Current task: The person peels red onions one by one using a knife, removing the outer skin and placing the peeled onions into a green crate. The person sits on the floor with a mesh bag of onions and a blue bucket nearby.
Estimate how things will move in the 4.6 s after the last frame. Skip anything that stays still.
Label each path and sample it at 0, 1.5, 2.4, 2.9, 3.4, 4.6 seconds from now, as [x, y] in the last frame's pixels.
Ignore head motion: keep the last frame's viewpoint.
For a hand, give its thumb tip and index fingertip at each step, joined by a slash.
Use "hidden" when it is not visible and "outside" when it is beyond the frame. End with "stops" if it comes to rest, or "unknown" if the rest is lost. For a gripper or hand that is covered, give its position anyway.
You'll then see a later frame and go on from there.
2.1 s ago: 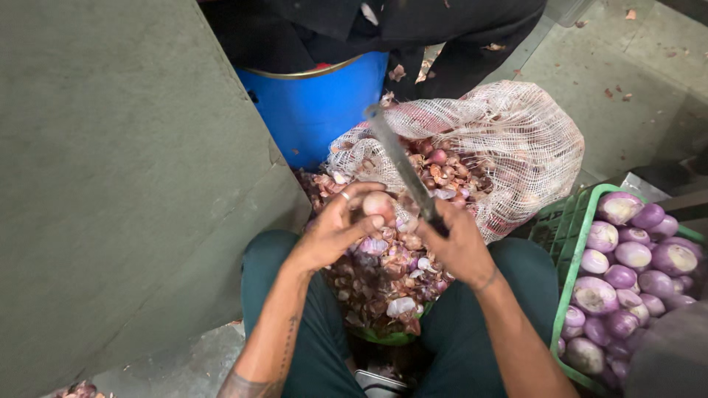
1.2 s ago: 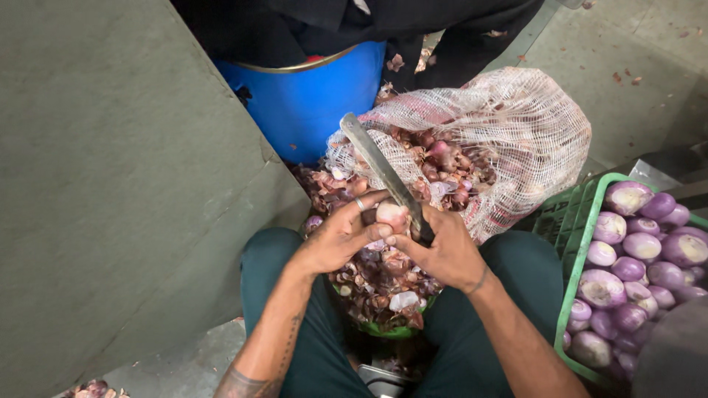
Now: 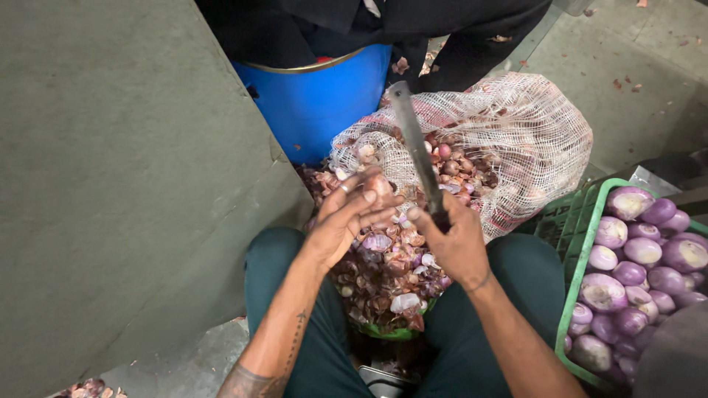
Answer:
long steel knife: [419, 153] [401, 169] [398, 162] [400, 162] [422, 150] [433, 149]
small pale red onion: [377, 189] [400, 210] [400, 203] [403, 205] [380, 194] [403, 215]
left hand: [368, 197]/[378, 173] [385, 214]/[402, 188] [393, 214]/[398, 180] [406, 220]/[405, 185] [381, 203]/[375, 176] [400, 224]/[402, 199]
right hand: [409, 210]/[419, 215] [398, 233]/[423, 222] [406, 223]/[409, 209] [416, 209]/[414, 225] [429, 204]/[422, 224] [428, 217]/[423, 207]

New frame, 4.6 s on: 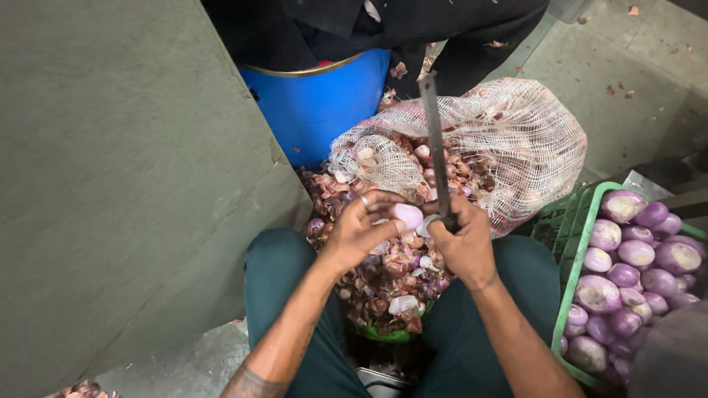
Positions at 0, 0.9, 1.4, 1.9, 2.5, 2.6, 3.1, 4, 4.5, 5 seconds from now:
long steel knife: [436, 150] [418, 154] [442, 148] [419, 157] [401, 167] [422, 158] [394, 189] [396, 252] [387, 253] [417, 169]
small pale red onion: [406, 216] [405, 219] [397, 206] [400, 212] [403, 220] [405, 217] [382, 174] hidden hidden hidden
small pinkish red onion: [448, 153] [448, 153] [448, 153] [448, 153] [448, 153] [448, 153] [448, 153] hidden hidden [385, 193]
left hand: [403, 225]/[405, 200] [405, 223]/[403, 207] [398, 212]/[404, 197] [400, 216]/[403, 199] [404, 227]/[403, 208] [401, 219]/[404, 201] [385, 184]/[377, 164] [452, 153]/[447, 149] [456, 159]/[448, 150] [372, 191]/[388, 171]
right hand: [430, 218]/[425, 208] [421, 226]/[413, 210] [430, 216]/[431, 207] [419, 219]/[414, 203] [424, 223]/[437, 218] [426, 220]/[432, 215] [402, 229]/[413, 213] [405, 274]/[417, 259] [407, 274]/[418, 267] [429, 209]/[435, 228]

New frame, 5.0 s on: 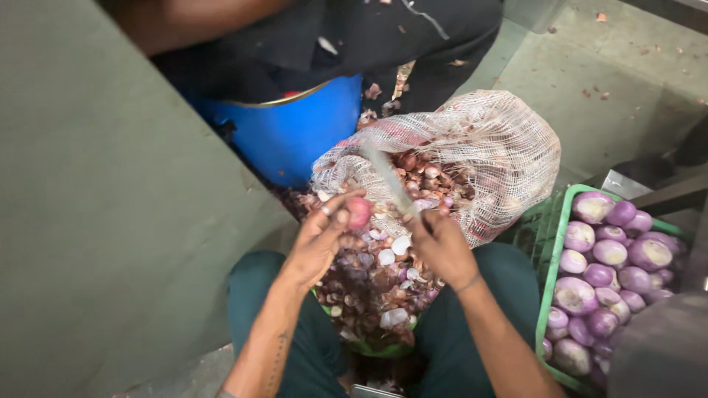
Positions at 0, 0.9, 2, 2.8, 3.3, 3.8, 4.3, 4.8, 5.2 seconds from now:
long steel knife: [393, 185] [379, 182] [375, 170] [389, 174] [376, 178] [373, 176] [378, 172] [385, 169] [385, 178]
small pinkish red onion: [356, 212] [381, 228] [377, 217] [364, 210] [377, 224] [377, 219] [373, 218] [364, 209] [378, 220]
left hand: [346, 210]/[363, 190] [372, 237]/[387, 214] [382, 231]/[378, 200] [351, 210]/[371, 201] [371, 235]/[382, 207] [377, 230]/[379, 200] [376, 225]/[377, 208] [354, 214]/[353, 198] [363, 218]/[369, 209]
right hand: [407, 222]/[414, 240] [382, 240]/[385, 220] [393, 220]/[390, 245] [384, 230]/[406, 238] [376, 235]/[383, 225] [388, 225]/[389, 244] [390, 222]/[387, 237] [406, 215]/[400, 223] [379, 236]/[389, 212]

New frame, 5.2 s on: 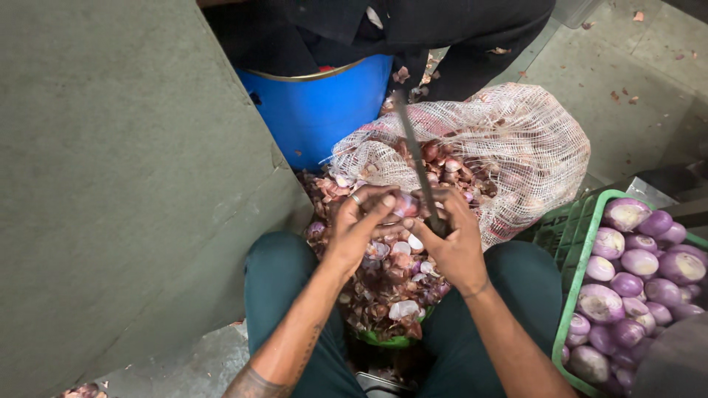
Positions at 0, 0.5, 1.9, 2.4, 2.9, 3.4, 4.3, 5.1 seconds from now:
long steel knife: [417, 161] [448, 145] [464, 143] [416, 162] [403, 171] [409, 166] [409, 168] [414, 175]
small pinkish red onion: [403, 206] [402, 205] [390, 191] [388, 198] [398, 212] [395, 209] stops
left hand: [389, 202]/[394, 193] [391, 202]/[396, 189] [385, 197]/[389, 184] [399, 213]/[387, 185] [409, 232]/[398, 199] [404, 231]/[393, 197] [402, 236]/[400, 197] [399, 224]/[389, 194]
right hand: [405, 221]/[418, 198] [425, 216]/[419, 195] [435, 205]/[435, 212] [431, 212]/[429, 215] [423, 211]/[435, 229] [431, 210]/[431, 229] [424, 222]/[434, 222] [436, 210]/[428, 237]

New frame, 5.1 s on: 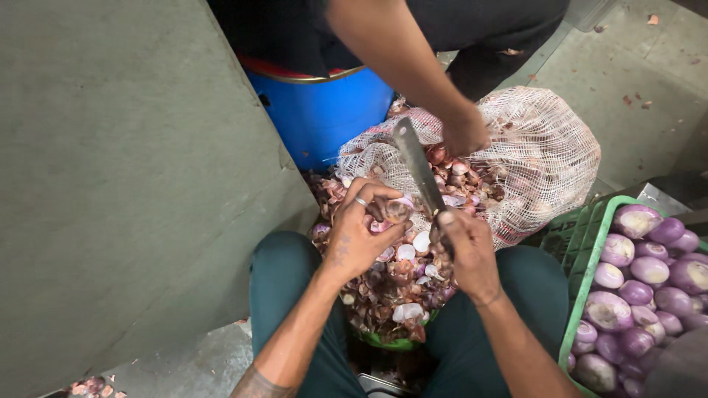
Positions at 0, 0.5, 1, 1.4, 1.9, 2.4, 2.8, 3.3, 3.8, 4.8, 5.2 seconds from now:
long steel knife: [423, 177] [416, 184] [403, 203] [405, 189] [415, 183] [386, 221] [411, 189] [393, 210] [426, 173] [371, 233] [385, 240]
small pinkish red onion: [398, 208] [406, 217] [409, 228] [412, 223] [413, 220] [390, 202] [389, 203] [405, 210] [336, 183] hidden hidden
left hand: [406, 226]/[398, 196] [405, 237]/[404, 197] [400, 232]/[412, 214] [398, 220]/[413, 208] [397, 217]/[414, 202] [373, 203]/[378, 189] [374, 198]/[385, 188] [385, 210]/[390, 201] [329, 181]/[332, 182] [481, 178]/[484, 178] [479, 205]/[484, 193]
right hand: [444, 213]/[435, 240] [418, 239]/[440, 235] [416, 249]/[445, 231] [418, 242]/[440, 224] [430, 223]/[428, 236] [412, 244]/[418, 246] [432, 221]/[445, 238] [414, 234]/[424, 245] [449, 209]/[449, 234] [408, 268]/[414, 264] [418, 279]/[423, 275]

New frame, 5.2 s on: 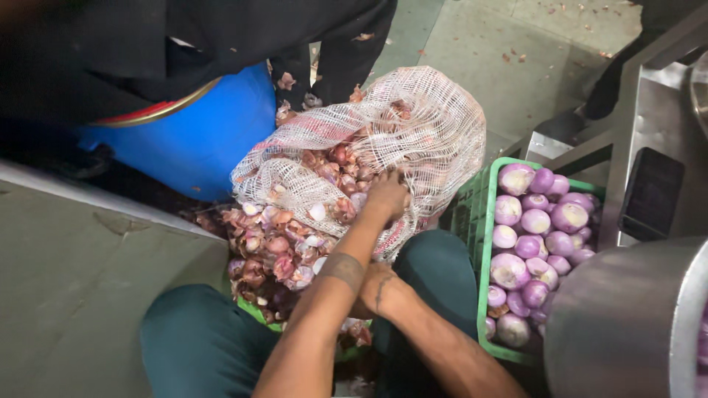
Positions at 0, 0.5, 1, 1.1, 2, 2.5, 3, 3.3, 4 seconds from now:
long steel knife: [296, 273] [316, 279] [278, 192] [278, 204] [260, 206] [271, 207] [266, 197] [289, 179] [303, 175]
brown-skinned red onion: hidden [350, 187] [264, 255] [273, 258] [290, 249] [263, 223] [273, 244] [280, 251] [291, 256]
left hand: [398, 201]/[400, 186] [346, 179]/[360, 171] [251, 270]/[269, 223] [254, 271]/[274, 225] [280, 268]/[282, 224] [263, 238]/[256, 212] [259, 255]/[273, 221] [271, 269]/[276, 228] [280, 262]/[297, 231]
right hand: [343, 300]/[350, 293] [335, 297]/[350, 275] [314, 256]/[331, 257] [305, 268]/[324, 257] [297, 269]/[308, 261] [305, 256]/[305, 262] [310, 242]/[299, 245] [300, 259]/[320, 250] [321, 249]/[323, 246]

